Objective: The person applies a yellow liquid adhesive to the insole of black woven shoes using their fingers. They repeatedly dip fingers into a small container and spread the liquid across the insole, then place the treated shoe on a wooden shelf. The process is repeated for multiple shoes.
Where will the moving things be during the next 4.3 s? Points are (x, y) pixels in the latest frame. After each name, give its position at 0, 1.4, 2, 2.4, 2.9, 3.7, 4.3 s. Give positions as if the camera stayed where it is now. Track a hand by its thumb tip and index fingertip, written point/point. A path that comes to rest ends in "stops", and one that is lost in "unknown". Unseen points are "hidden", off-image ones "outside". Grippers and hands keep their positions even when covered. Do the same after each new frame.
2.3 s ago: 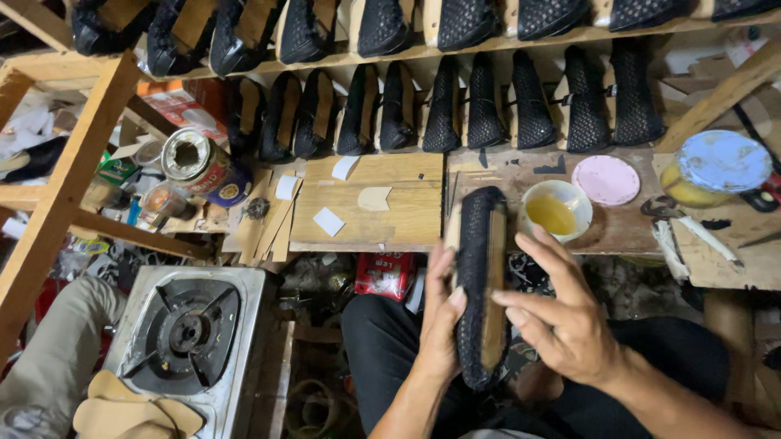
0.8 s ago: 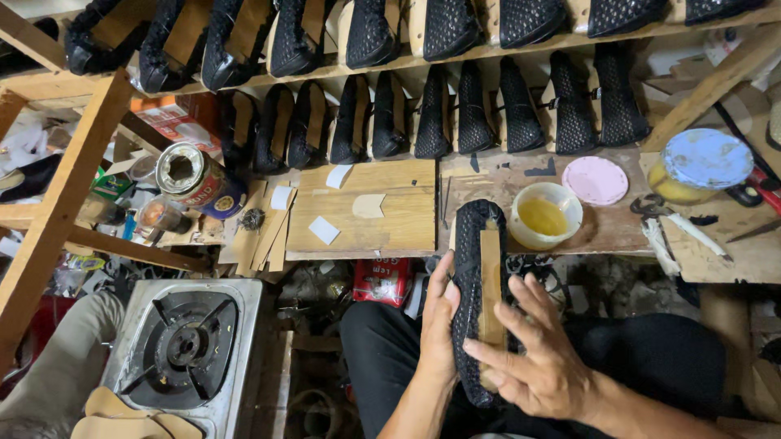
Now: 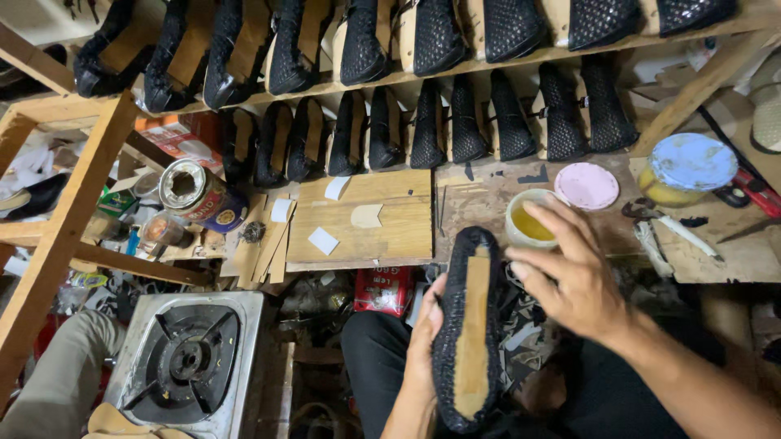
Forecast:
black woven shoe with tan insole: (467, 329) (477, 332) (482, 332) (469, 330) (449, 334) (470, 336) (473, 332)
left hand: (436, 307)/(452, 273) (449, 314)/(464, 278) (458, 323)/(466, 283) (443, 318)/(458, 282) (414, 321)/(446, 285) (439, 326)/(460, 290) (443, 319)/(461, 284)
right hand: (519, 270)/(513, 251) (497, 325)/(481, 296) (513, 293)/(503, 267) (529, 263)/(521, 248) (533, 235)/(550, 235) (495, 290)/(484, 261) (489, 311)/(474, 287)

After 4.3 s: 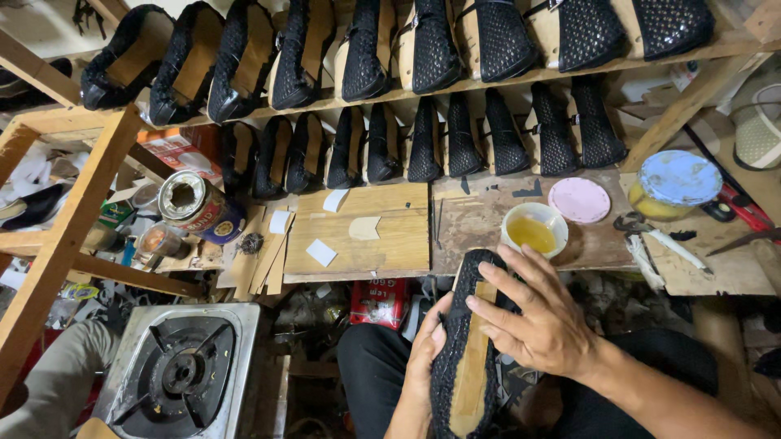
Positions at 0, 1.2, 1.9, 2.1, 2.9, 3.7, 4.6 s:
black woven shoe with tan insole: (470, 345) (467, 322) (477, 357) (470, 338) (476, 292) (475, 297) (475, 290)
left hand: (440, 332)/(457, 297) (436, 299)/(445, 273) (387, 331)/(466, 323) (434, 345)/(464, 306) (454, 308)/(452, 267) (455, 308)/(452, 273) (456, 299)/(455, 270)
right hand: (486, 324)/(471, 299) (493, 381)/(475, 358) (542, 303)/(512, 259) (521, 238)/(527, 223) (491, 391)/(470, 339) (510, 369)/(492, 346) (495, 386)/(470, 352)

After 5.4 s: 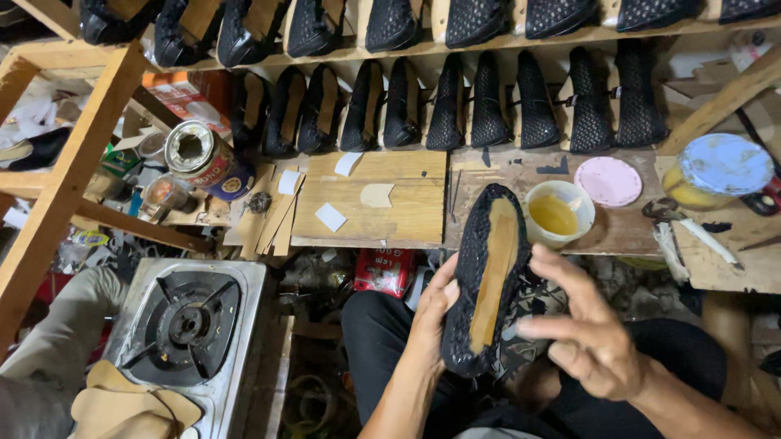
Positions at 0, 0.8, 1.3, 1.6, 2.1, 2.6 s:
black woven shoe with tan insole: (486, 280) (480, 303) (465, 291) (464, 302) (483, 299) (477, 298)
left hand: (454, 287)/(476, 250) (446, 313)/(468, 263) (435, 298)/(449, 259) (429, 311)/(453, 263) (448, 309)/(474, 261) (446, 307)/(466, 260)
right hand: (551, 349)/(519, 333) (528, 285)/(507, 268) (515, 283)/(509, 267) (549, 227)/(557, 223) (531, 274)/(499, 246) (520, 275)/(502, 250)

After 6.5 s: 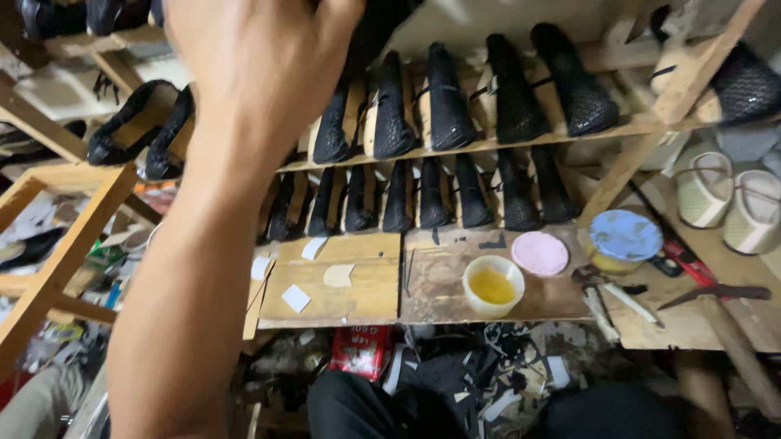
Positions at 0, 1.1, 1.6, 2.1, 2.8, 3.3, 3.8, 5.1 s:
pair of black strapped shoes: (376, 27) (359, 292) (359, 276) (356, 278) (347, 290) stops
left hand: outside/(312, 8) (364, 331)/(342, 312) (379, 296)/(364, 260) (373, 285)/(361, 259) (485, 328)/(462, 236) (645, 405)/(564, 294) (574, 393)/(519, 292) (555, 406)/(567, 372)
right hand: (509, 415)/(503, 381) (538, 399)/(527, 375) (559, 308)/(563, 291) (558, 247)/(561, 218) (579, 270)/(521, 215) (646, 282)/(564, 203) (613, 302)/(517, 239) (643, 288)/(548, 229)

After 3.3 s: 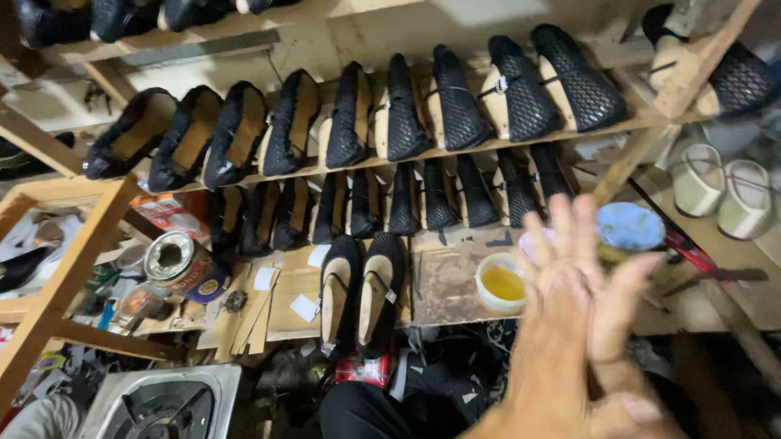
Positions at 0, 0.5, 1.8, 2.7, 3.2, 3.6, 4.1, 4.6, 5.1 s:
black woven shoe with tan insole: hidden hidden hidden hidden hidden hidden hidden outside (449, 302)
left hand: (670, 390)/(582, 286) (601, 384)/(535, 287) (579, 399)/(588, 364) (605, 394)/(605, 355) (587, 359)/(537, 306) outside/(557, 434) (505, 419)/(504, 403) (466, 371)/(462, 344) (483, 337)/(453, 285)
right hand: (656, 271)/(575, 197) (627, 291)/(526, 235) (651, 277)/(557, 225) (652, 303)/(584, 232) (563, 303)/(532, 258) (656, 234)/(614, 201) (532, 55)/outside outside (566, 306)/(540, 275)

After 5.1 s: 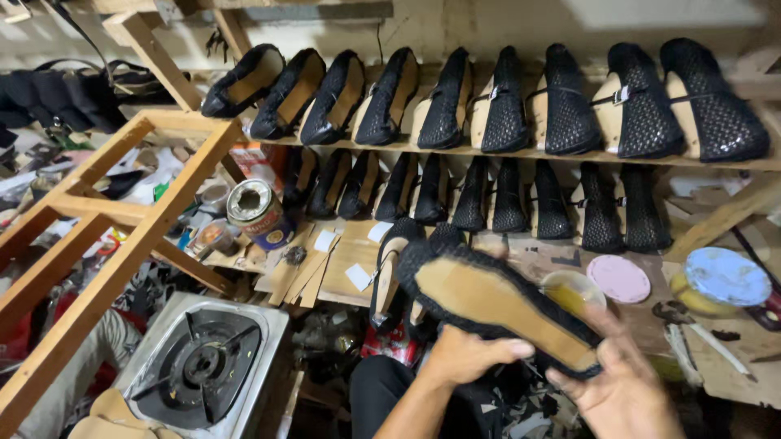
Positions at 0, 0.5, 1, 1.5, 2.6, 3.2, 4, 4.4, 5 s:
black woven shoe with tan insole: (500, 305) (468, 366) (466, 379) (495, 401) (477, 400) (501, 412) (501, 410) (481, 380) (494, 356)
left hand: (525, 348)/(503, 290) (442, 352)/(452, 318) (447, 361)/(453, 320) (480, 385)/(484, 332) (454, 355)/(469, 328) (483, 361)/(501, 336) (486, 348)/(508, 329) (462, 337)/(473, 311) (474, 318)/(480, 289)
right hand: (623, 341)/(599, 303) (571, 324)/(583, 296) (551, 322)/(566, 308) (534, 363)/(515, 328) (543, 319)/(560, 314) (524, 392)/(509, 346) (518, 419)/(503, 395) (545, 326)/(556, 304) (568, 388)/(531, 362)

